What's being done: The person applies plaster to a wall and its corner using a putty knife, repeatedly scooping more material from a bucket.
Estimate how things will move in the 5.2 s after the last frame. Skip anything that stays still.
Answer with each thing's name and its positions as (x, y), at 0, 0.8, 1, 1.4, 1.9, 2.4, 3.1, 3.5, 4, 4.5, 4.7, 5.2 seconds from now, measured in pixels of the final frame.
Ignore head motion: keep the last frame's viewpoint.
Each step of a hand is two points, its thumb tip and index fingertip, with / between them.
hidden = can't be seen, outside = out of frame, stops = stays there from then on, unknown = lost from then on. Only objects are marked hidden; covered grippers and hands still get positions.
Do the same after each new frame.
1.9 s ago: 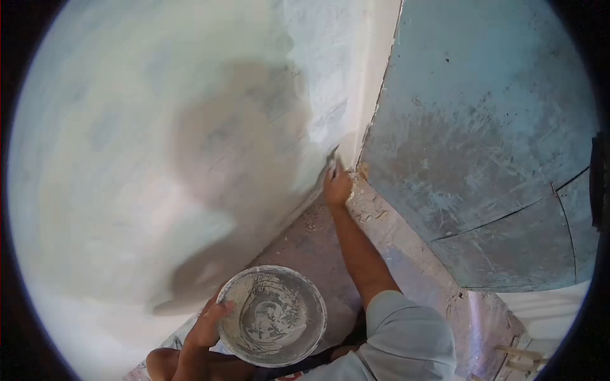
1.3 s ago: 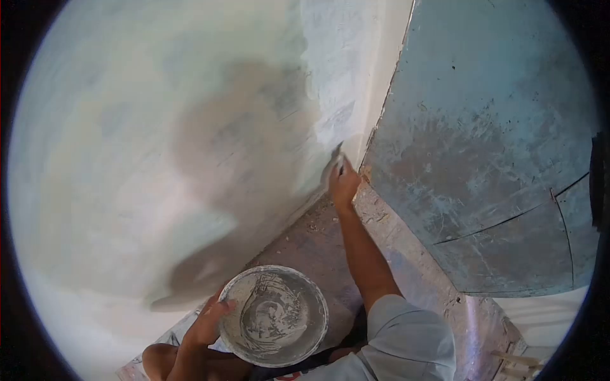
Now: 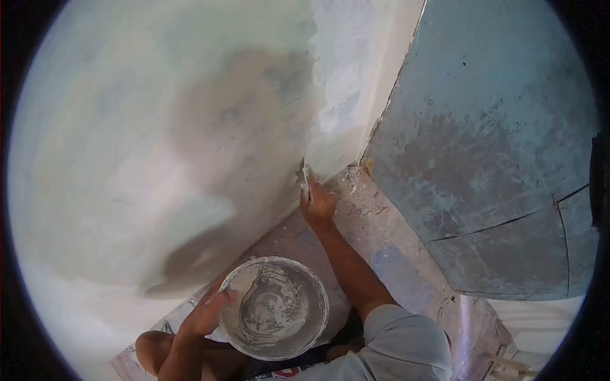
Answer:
putty knife: (306, 177) (364, 153) (340, 156) (363, 154) (346, 187) (331, 174) (328, 180) (351, 163) (359, 166) (347, 180) (356, 162) (358, 171)
right hand: (305, 188)/(310, 172) (361, 154)/(363, 152) (335, 159)/(342, 150) (360, 159)/(363, 156) (340, 187)/(345, 182) (330, 180)/(334, 174) (329, 188)/(336, 183) (347, 165)/(352, 165) (355, 168)/(359, 167) (345, 182)/(349, 177) (352, 166)/(356, 162) (354, 174)/(360, 168)

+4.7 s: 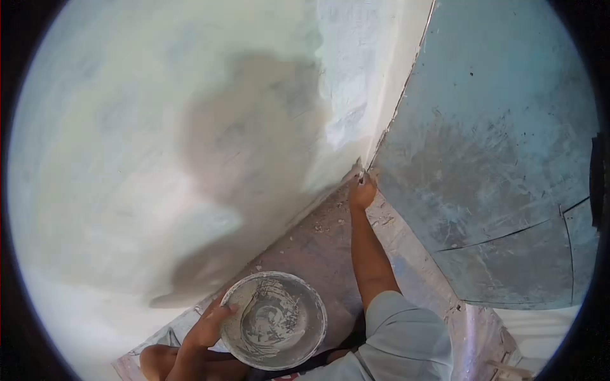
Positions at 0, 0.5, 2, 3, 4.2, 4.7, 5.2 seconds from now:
putty knife: (361, 172) (364, 181) (329, 195) (308, 208) (319, 216) (390, 145) (372, 134)
right hand: (358, 176)/(362, 172) (359, 184)/(366, 178) (324, 201)/(330, 190) (307, 215)/(314, 202) (315, 222)/(320, 221) (386, 149)/(388, 153) (365, 144)/(374, 133)

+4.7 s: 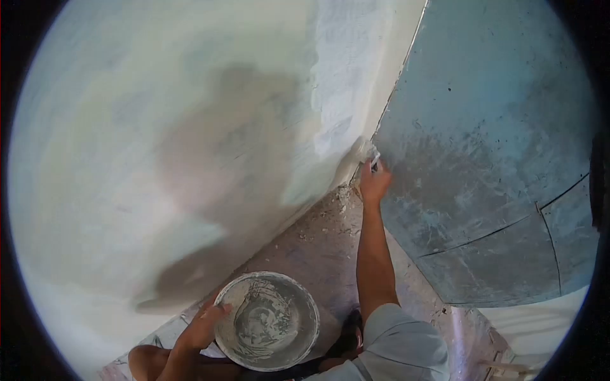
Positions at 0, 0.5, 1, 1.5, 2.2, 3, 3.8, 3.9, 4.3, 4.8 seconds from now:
grey plaster bucket: (266, 321) (266, 320) (265, 320) (265, 321) (262, 321) (265, 321) (251, 322) (247, 318) (249, 314) (253, 309)
putty knife: (373, 155) (356, 146) (368, 158) (346, 159) (355, 170) (347, 152) (257, 295) (251, 288) (239, 297) (253, 296)
left hand: (228, 307)/(236, 288) (227, 308)/(236, 288) (228, 306)/(238, 289) (227, 310)/(237, 293) (221, 306)/(230, 296) (226, 306)/(236, 292) (209, 318)/(215, 296) (204, 311)/(212, 290) (209, 307)/(216, 287) (208, 305)/(216, 285)
right hand: (369, 159)/(371, 163) (349, 155)/(358, 145) (365, 163)/(366, 166) (346, 163)/(349, 151) (352, 168)/(354, 162) (342, 159)/(352, 147) (265, 298)/(268, 294) (255, 294)/(258, 287) (242, 305)/(243, 300) (258, 299)/(255, 290)

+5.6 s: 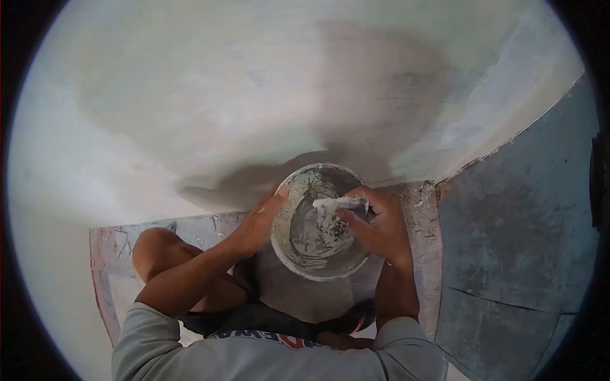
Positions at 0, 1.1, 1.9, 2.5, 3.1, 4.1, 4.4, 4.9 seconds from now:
grey plaster bucket: (322, 222) (329, 223) (334, 226) (334, 225) (333, 230) (326, 230) (328, 229) (332, 229)
putty knife: (339, 207) (451, 178) (327, 211) (327, 240) (470, 174) (483, 147) (468, 143) (474, 147)
left hand: (282, 190)/(295, 182) (284, 197)/(299, 193) (292, 203)/(300, 189) (292, 201)/(295, 191) (293, 204)/(306, 198) (290, 202)/(299, 197) (293, 202)/(302, 198) (300, 199)/(307, 192)
right hand: (345, 212)/(347, 200) (450, 186)/(448, 184) (333, 221)/(330, 212) (332, 248)/(326, 233) (467, 178)/(467, 176) (481, 151)/(482, 152) (463, 150)/(470, 141) (466, 150)/(476, 147)

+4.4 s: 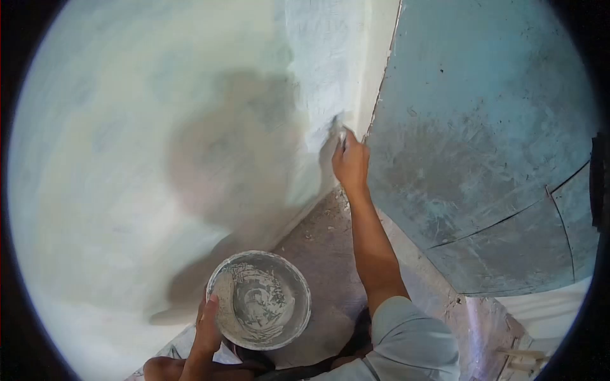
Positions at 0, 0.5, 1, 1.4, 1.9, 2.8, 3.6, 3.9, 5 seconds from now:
putty knife: (342, 133) (356, 128) (353, 152) (359, 130) (343, 138) (355, 132) (345, 146) (356, 136) (352, 140)
right hand: (341, 143)/(343, 129) (350, 137)/(359, 126) (348, 153)/(350, 153) (354, 137)/(360, 123) (338, 147)/(345, 130) (354, 141)/(355, 140) (339, 154)/(340, 154) (354, 139)/(356, 138) (348, 147)/(351, 145)

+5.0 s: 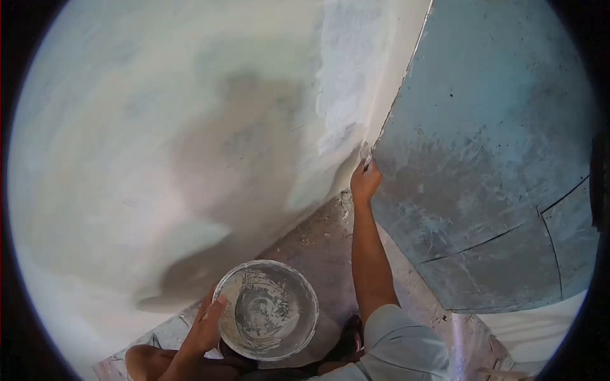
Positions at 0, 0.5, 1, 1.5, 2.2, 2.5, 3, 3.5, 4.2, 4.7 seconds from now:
putty knife: (366, 156) (313, 190) (355, 154) (365, 152) (359, 129) (362, 140) (360, 136) (300, 190) (372, 138) (326, 178)
right hand: (363, 162)/(364, 160) (309, 200)/(317, 183) (350, 158)/(355, 151) (360, 160)/(359, 160) (352, 140)/(364, 126) (361, 148)/(360, 151) (356, 142)/(364, 128) (295, 189)/(302, 169) (370, 145)/(373, 144) (320, 179)/(325, 163)

